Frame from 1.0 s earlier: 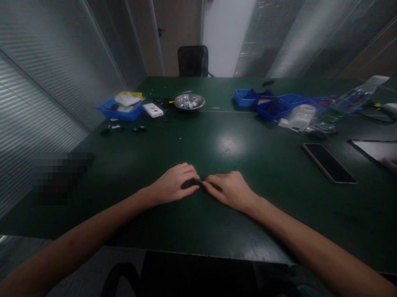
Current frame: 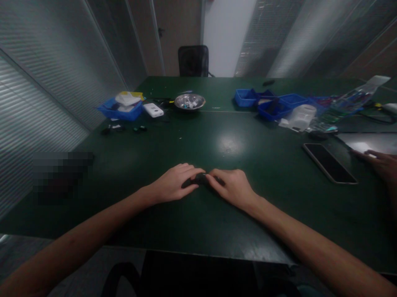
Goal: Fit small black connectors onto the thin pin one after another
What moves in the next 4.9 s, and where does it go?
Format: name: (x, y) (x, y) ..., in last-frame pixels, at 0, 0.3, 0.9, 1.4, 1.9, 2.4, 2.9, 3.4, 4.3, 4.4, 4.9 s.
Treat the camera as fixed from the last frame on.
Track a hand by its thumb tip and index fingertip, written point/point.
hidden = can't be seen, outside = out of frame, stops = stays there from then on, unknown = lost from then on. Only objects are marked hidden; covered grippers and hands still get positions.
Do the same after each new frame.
small black connector with green insert: (200, 179) (200, 178) (199, 180) (198, 179) (182, 160) (142, 140) (123, 139) stops
left hand: (197, 187)/(205, 175) (197, 186)/(205, 175) (197, 187)/(200, 181) (194, 185)/(200, 179) (179, 165)/(184, 158) (142, 144)/(140, 139) (123, 139)/(117, 137) (117, 141)/(111, 141) (118, 138)/(116, 136) stops

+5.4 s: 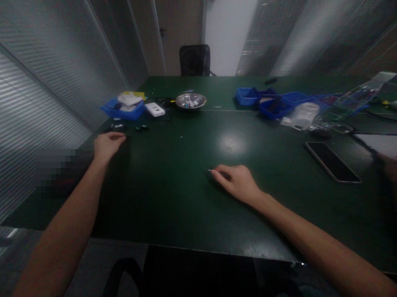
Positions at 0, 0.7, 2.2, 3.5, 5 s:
thin metal pin: (210, 171) (210, 171) (209, 171) (206, 180) (204, 180)
small black connector with green insert: (126, 138) (129, 138) (161, 140) (198, 181) (197, 180)
left hand: (126, 139)/(123, 136) (129, 139)/(126, 136) (159, 143)/(158, 139) (197, 184)/(198, 181) (197, 186)/(198, 182)
right hand: (214, 172)/(214, 176) (214, 173)/(214, 176) (213, 172)/(214, 176) (211, 182)/(213, 186) (209, 181)/(211, 185)

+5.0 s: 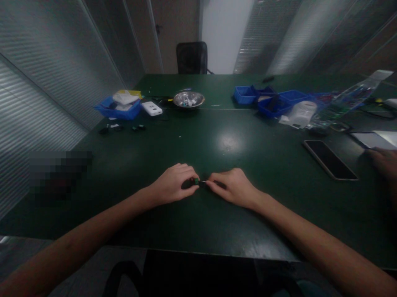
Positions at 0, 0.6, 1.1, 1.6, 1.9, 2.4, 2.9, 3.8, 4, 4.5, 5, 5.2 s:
thin metal pin: (204, 181) (204, 183) (200, 186) (200, 187) (200, 187) (200, 188) (201, 184) (211, 166) stops
small black connector with green insert: (197, 181) (198, 182) (196, 185) (196, 186) (196, 186) (196, 186) (198, 181) (203, 198) (204, 200) (189, 172) (135, 141) (127, 139)
left hand: (197, 188)/(198, 184) (197, 188)/(198, 184) (196, 188)/(198, 184) (195, 189)/(198, 184) (195, 189)/(197, 184) (195, 189)/(197, 184) (197, 186)/(201, 179) (196, 198)/(196, 203) (196, 199)/(200, 205) (182, 175)/(186, 179) (133, 142)/(134, 142) (125, 142)/(126, 140)
right hand: (209, 184)/(211, 186) (208, 186)/(211, 188) (205, 188)/(207, 190) (205, 189)/(207, 192) (206, 189)/(207, 193) (205, 190)/(208, 192) (206, 186)/(206, 188) (215, 169)/(214, 173) stops

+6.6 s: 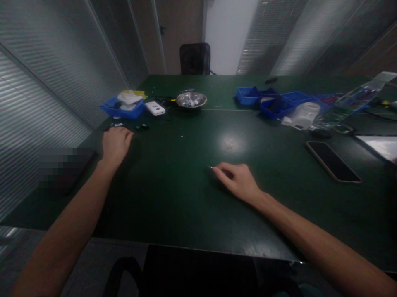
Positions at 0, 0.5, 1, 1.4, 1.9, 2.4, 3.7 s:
left hand: (133, 135)/(133, 135) (122, 130)/(119, 126) (119, 130)/(118, 126) (119, 132)/(118, 129) (123, 136)/(121, 135) stops

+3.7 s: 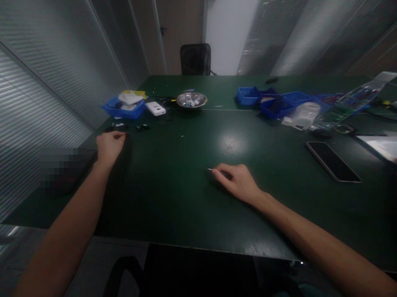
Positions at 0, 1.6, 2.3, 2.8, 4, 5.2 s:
thin metal pin: (210, 169) (211, 170) (210, 170) (209, 172) (208, 180) (206, 181)
small black connector with green insert: (127, 138) (127, 136) (174, 150) (203, 182) stops
left hand: (125, 137)/(124, 134) (124, 137)/(124, 134) (171, 153)/(177, 142) (201, 189)/(214, 169) (200, 186)/(201, 182) (201, 185)/(203, 182)
right hand: (215, 172)/(213, 175) (215, 173)/(214, 176) (214, 173)/(213, 176) (214, 174)/(215, 178) (213, 181)/(217, 186) (209, 182)/(212, 185)

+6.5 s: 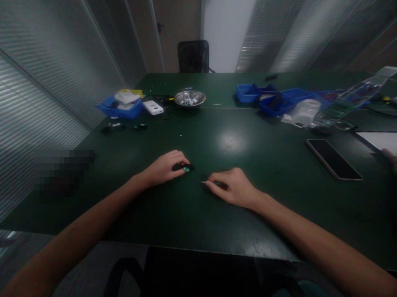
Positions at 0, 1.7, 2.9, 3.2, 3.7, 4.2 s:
small black connector with green insert: (188, 168) (127, 138) (129, 138) stops
left hand: (186, 170)/(189, 167) (125, 136)/(121, 136) (131, 138)/(128, 134) stops

